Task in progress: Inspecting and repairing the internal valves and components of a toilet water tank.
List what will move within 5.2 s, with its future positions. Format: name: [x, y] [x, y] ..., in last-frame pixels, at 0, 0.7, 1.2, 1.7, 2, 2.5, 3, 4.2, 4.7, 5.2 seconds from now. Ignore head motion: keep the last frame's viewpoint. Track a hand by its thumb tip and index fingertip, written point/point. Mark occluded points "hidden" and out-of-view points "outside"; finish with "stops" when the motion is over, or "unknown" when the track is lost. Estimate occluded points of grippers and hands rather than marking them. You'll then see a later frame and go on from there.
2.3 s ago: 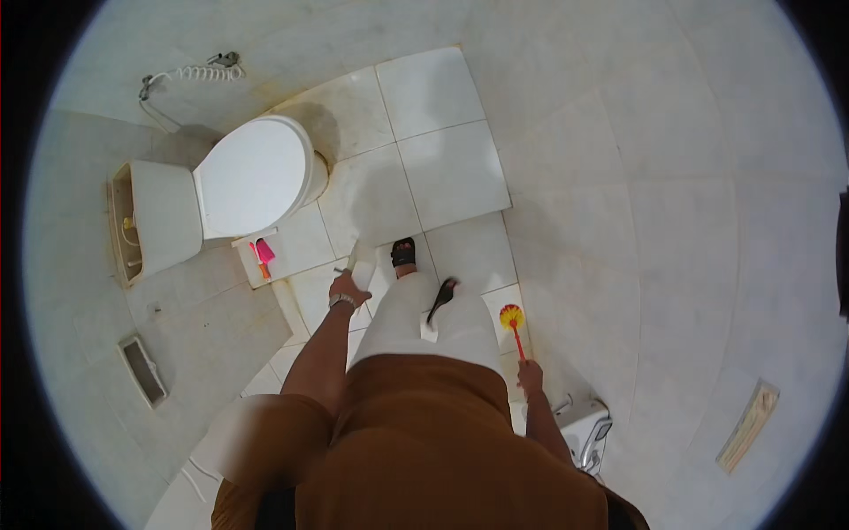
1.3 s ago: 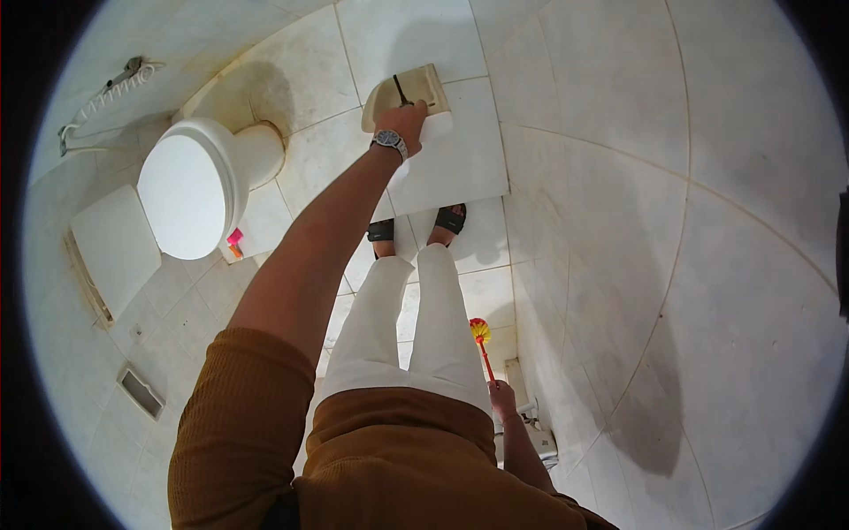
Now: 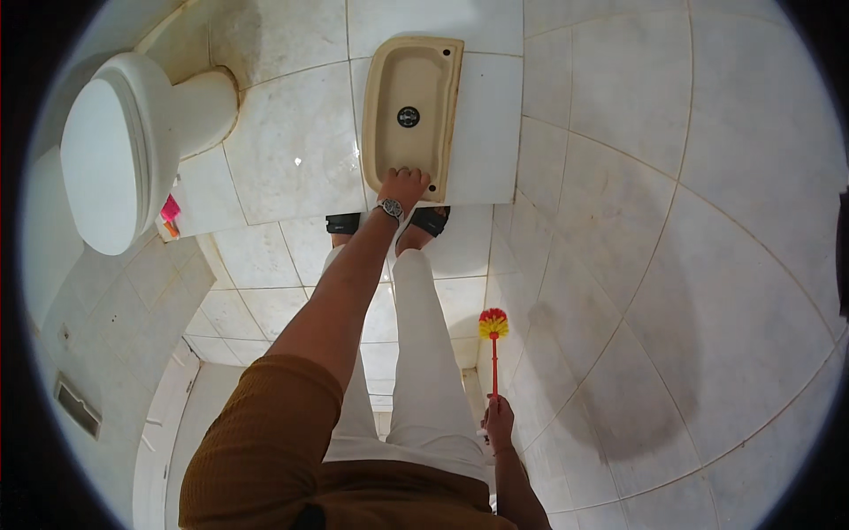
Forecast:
red and yellow toilet brush: [495, 351] [442, 191] [413, 78] [413, 78] [413, 78] [413, 78] hidden hidden hidden hidden
left hand: [417, 187]/[420, 178] [412, 187]/[409, 183] [326, 275]/[325, 267] [322, 386]/[313, 377] [202, 335]/[200, 327] [48, 285]/[58, 284] [55, 295]/[64, 301] [53, 320]/[63, 325] [61, 325]/[67, 324] [65, 324]/[72, 326]
right hand: [493, 397]/[486, 398] [510, 253]/[501, 248] [547, 152]/[557, 143] [407, 192]/[398, 180] [190, 225]/[183, 215] unknown

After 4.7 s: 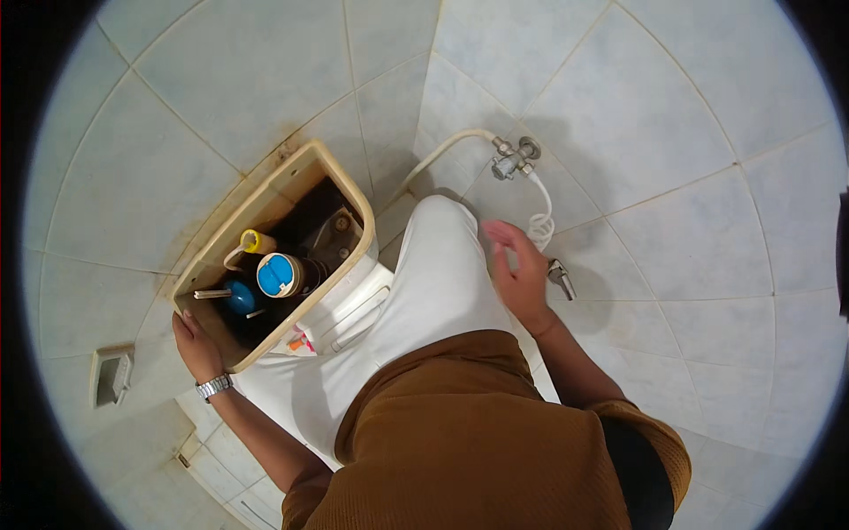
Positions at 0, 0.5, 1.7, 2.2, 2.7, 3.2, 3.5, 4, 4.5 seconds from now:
chrome bidet sprayer with coiled hose: [561, 278] [561, 278] [596, 257] [633, 206] [415, 173] [315, 231] [325, 229] [392, 235] [597, 253]
left hand: [184, 311]/[180, 307] [181, 307]/[177, 305] [187, 307]/[184, 310] [192, 303]/[190, 302] [193, 299]/[191, 301] [195, 298]/[193, 298] [196, 300]/[195, 300] [190, 305]/[186, 304] [458, 236]/[451, 206]
right hand: [499, 244]/[495, 225] [594, 274]/[596, 268] [584, 248]/[581, 232] [633, 199]/[612, 162] [453, 118]/[405, 136] [319, 185]/[309, 227] [326, 200]/[332, 224] [390, 194]/[376, 224] [618, 231]/[575, 248]

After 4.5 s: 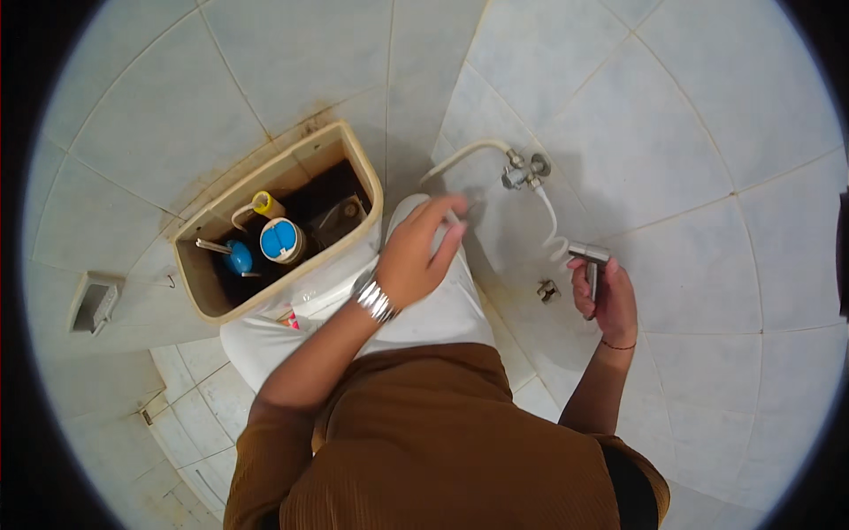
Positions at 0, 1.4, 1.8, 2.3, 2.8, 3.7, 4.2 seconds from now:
chrome bidet sprayer with coiled hose: [592, 270] [556, 334] [532, 373] [528, 367] [521, 367] [516, 341] [522, 318]
left hand: [462, 232]/[460, 203] [512, 169]/[515, 192] [499, 174]/[511, 180] [497, 161]/[516, 187] [498, 160]/[514, 190] [529, 183]/[525, 187] [523, 193]/[519, 171]
right hand: [615, 254]/[572, 265] [554, 342]/[552, 336] [531, 373]/[532, 375] [528, 364]/[530, 366] [525, 366]/[526, 367] [514, 347]/[517, 338] [519, 325]/[524, 322]

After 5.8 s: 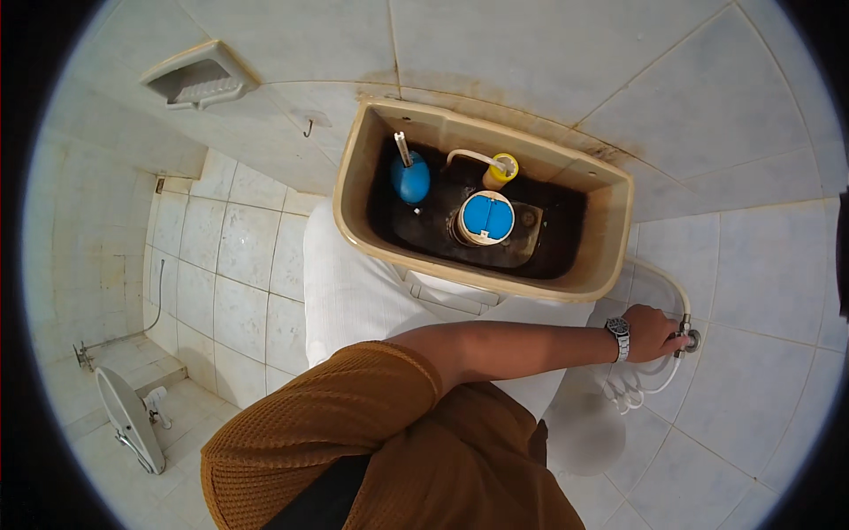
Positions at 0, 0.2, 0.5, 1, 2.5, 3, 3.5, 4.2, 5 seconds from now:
left hand: [683, 343]/[658, 341] [683, 344]/[659, 343] [682, 342]/[656, 340] [679, 344]/[659, 338] [602, 347]/[638, 331] [422, 173]/[424, 170] [408, 177]/[406, 170] [410, 160]/[428, 153] [311, 170]/[298, 132]

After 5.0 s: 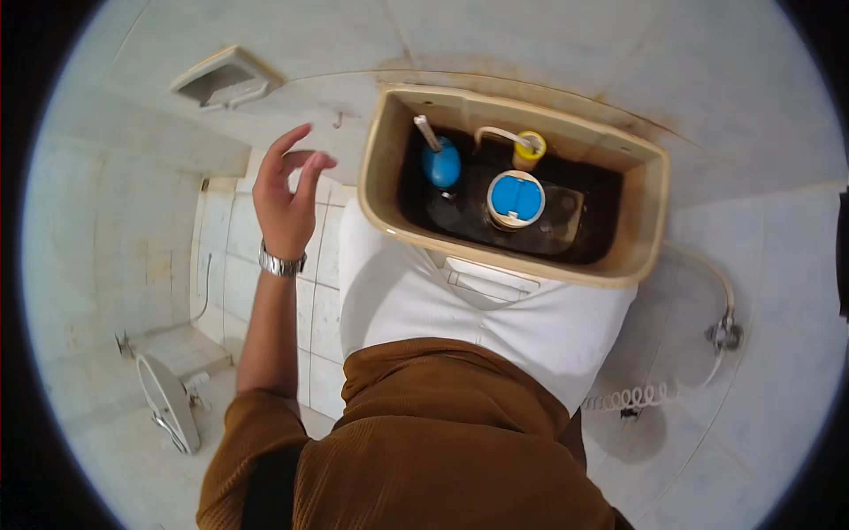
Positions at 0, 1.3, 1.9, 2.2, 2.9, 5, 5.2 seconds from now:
left hand: [324, 161]/[308, 127] [336, 138]/[334, 118] [334, 141]/[336, 121] [329, 144]/[329, 124] [336, 148]/[338, 128] [353, 177]/[344, 156] [374, 182]/[363, 163]
right hand: [564, 345]/[567, 346] [625, 408]/[635, 407] [622, 405]/[635, 405] [613, 405]/[632, 413] [705, 319]/[709, 304] [434, 194]/[432, 159] [434, 205]/[436, 177]

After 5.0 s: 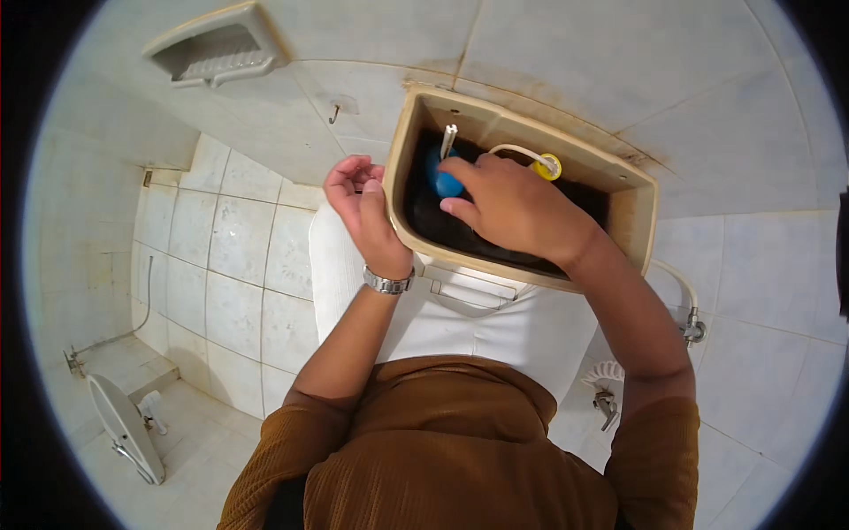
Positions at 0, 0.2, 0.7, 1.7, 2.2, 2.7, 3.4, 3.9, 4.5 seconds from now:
left hand: [368, 186]/[357, 160] [380, 191]/[367, 168] [390, 196]/[374, 163] unknown
right hand: [459, 213]/[456, 175] [440, 219]/[438, 188] [457, 217]/[439, 185] [476, 220]/[440, 180] [487, 189]/[456, 165] [513, 188]/[489, 159] [610, 290]/[603, 274] [601, 292]/[595, 279] [587, 312]/[613, 297]

